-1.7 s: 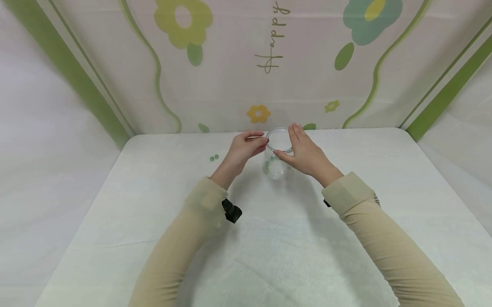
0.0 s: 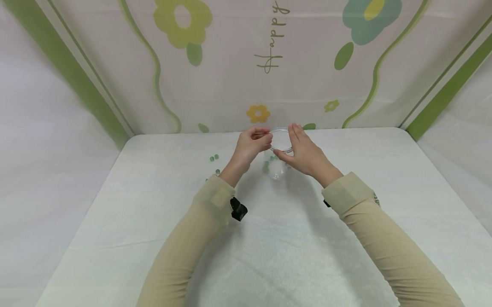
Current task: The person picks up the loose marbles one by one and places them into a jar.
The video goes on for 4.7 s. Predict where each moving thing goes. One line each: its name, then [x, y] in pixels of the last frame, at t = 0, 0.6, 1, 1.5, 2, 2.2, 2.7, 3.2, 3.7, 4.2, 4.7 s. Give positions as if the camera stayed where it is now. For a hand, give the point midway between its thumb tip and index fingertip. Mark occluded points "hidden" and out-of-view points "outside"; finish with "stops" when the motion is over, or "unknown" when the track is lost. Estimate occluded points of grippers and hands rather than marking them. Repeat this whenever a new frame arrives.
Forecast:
green glass marble: [207, 179] [207, 179] [207, 179] [207, 179] [207, 179] [207, 179] [207, 179] [206, 182] [207, 179] [217, 160] [235, 148]
left hand: [271, 133] [245, 143] [231, 154] [221, 163] [208, 170] [206, 173] [205, 176] [204, 178] [205, 175] [213, 158] [230, 145]

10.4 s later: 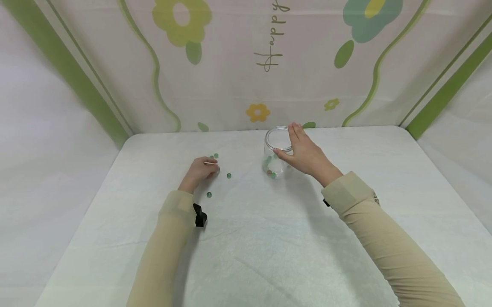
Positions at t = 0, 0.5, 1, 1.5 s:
green glass marble: [218, 170] [219, 160] [219, 150] hidden
left hand: [216, 165] [215, 157] [215, 147] unknown

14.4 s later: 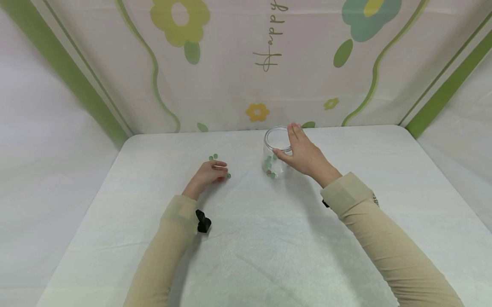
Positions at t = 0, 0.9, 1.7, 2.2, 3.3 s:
green glass marble: [228, 176] [228, 176] [230, 175] [231, 164] [252, 137]
left hand: [226, 170] [230, 173] [230, 171] [229, 161] [249, 133]

